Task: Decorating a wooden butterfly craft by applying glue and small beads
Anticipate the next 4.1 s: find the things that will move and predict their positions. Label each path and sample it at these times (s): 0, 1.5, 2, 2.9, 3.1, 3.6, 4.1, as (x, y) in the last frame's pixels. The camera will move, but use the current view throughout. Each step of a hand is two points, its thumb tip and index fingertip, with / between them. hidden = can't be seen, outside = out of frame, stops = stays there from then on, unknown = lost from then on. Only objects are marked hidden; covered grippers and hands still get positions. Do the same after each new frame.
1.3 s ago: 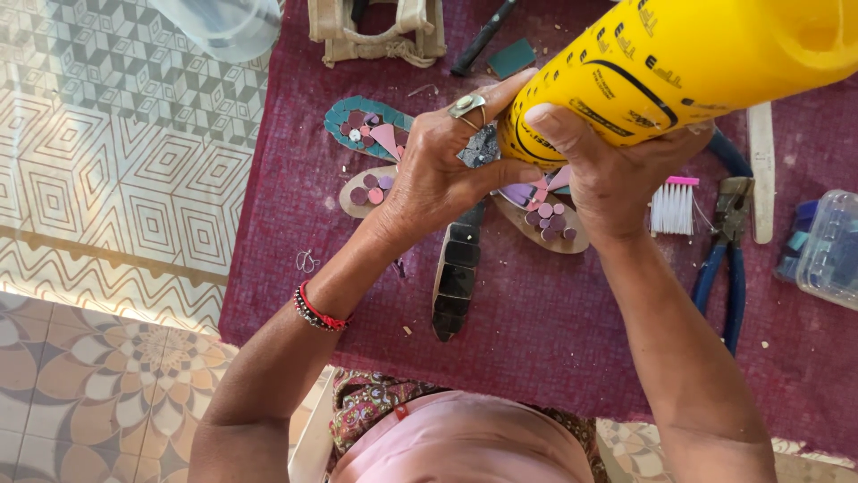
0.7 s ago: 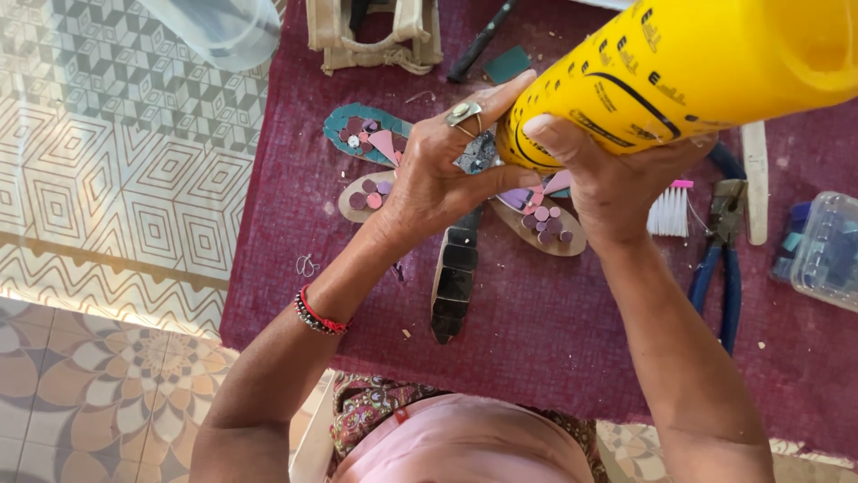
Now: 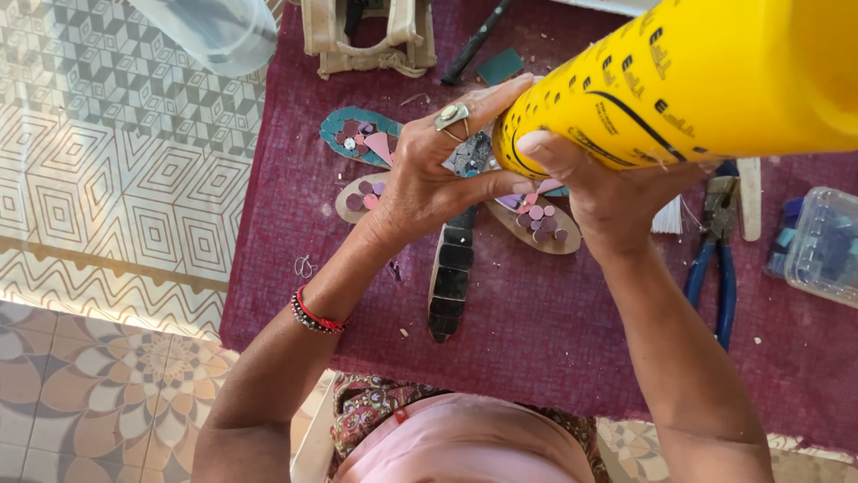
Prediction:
yellow glue bottle: (670, 87) (635, 172) (781, 34) (585, 26) (584, 27) hidden hidden
left hand: (530, 188)/(521, 86) (476, 152)/(480, 142) (437, 173)/(431, 181) (450, 184)/(455, 181) (453, 185)/(456, 177) (469, 196)/(463, 179) (480, 157)/(476, 143)
right hand: (550, 135)/(680, 79) (612, 141)/(681, 76) (768, 37)/outside outside outside unknown

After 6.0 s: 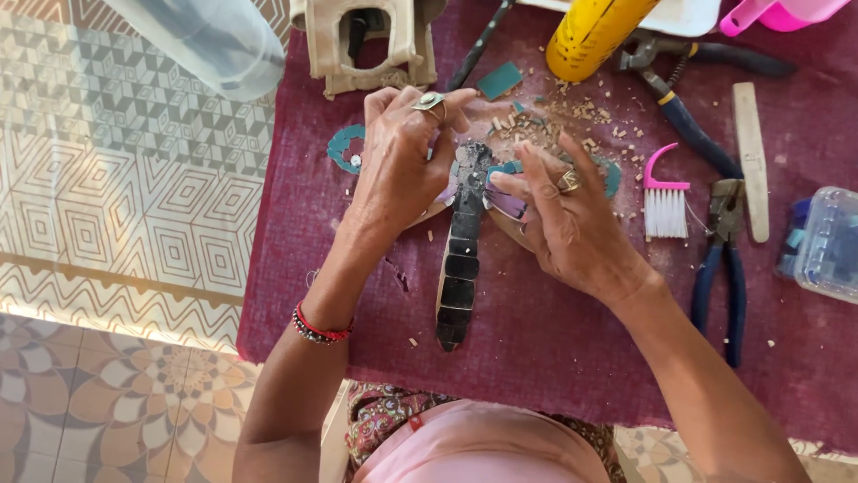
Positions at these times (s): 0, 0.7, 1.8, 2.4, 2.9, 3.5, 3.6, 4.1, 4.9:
left hand: (446, 129)/(478, 96) (450, 130)/(478, 101) (447, 178)/(528, 120) (452, 176)/(529, 122) (440, 122)/(480, 76) (487, 180)/(460, 49) (485, 151)/(449, 38) (487, 162)/(476, 140) (474, 104)/(470, 95)
right hand: (524, 204)/(522, 151) (519, 203)/(518, 146) (549, 183)/(573, 125) (547, 192)/(558, 131) (532, 191)/(543, 140) (563, 182)/(594, 122) (562, 179)/(602, 120) (553, 177)/(599, 121) (528, 161)/(523, 110)

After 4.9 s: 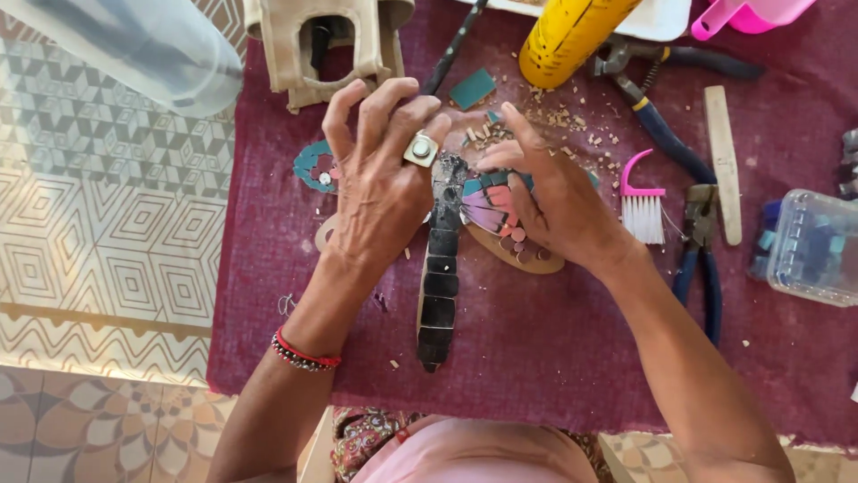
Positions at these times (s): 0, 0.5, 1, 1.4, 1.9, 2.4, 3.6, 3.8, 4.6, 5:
yellow glue bottle: (574, 31) (574, 31) (574, 31) (574, 31) (574, 31) (574, 31) (574, 31) (574, 31) (574, 31) outside
left hand: (449, 123)/(445, 114) (442, 118)/(444, 119) (476, 169)/(459, 188) (495, 187)/(457, 206) (468, 180)/(464, 201) (472, 191)/(461, 204) (492, 186)/(490, 188) (509, 166)/(506, 166) (420, 103)/(420, 92) (413, 103)/(413, 92)
right hand: (508, 178)/(501, 126) (507, 180)/(491, 164) (565, 160)/(586, 83) (561, 168)/(585, 92) (547, 171)/(583, 98) (514, 181)/(539, 108) (495, 183)/(542, 95) (512, 166)/(575, 77) (601, 88)/(505, 48) outside

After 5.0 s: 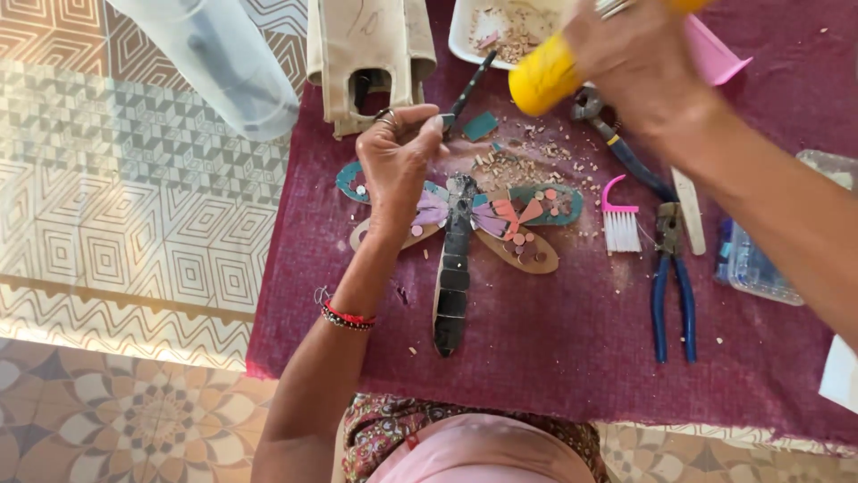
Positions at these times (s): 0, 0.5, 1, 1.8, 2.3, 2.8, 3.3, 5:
yellow glue bottle: (603, 43) (669, 124) (660, 85) (605, 99) (594, 102) (597, 100) (599, 98) (569, 118)
small teal tile piece: (446, 121) (435, 97) (440, 101) (437, 97) (438, 97) (437, 97) (438, 98) (427, 96)
left hand: (438, 118)/(439, 110) (424, 101)/(424, 95) (432, 102)/(428, 96) (428, 100)/(426, 93) (429, 100)/(427, 93) (429, 100)/(427, 93) (429, 99)/(427, 93) (416, 99)/(415, 91)
right hand: (616, 23)/(588, 21) (625, 117)/(681, 72) (556, 118)/(614, 67) (545, 128)/(623, 91) (545, 130)/(621, 93) (544, 132)/(620, 96) (545, 128)/(621, 92) (533, 126)/(539, 63)

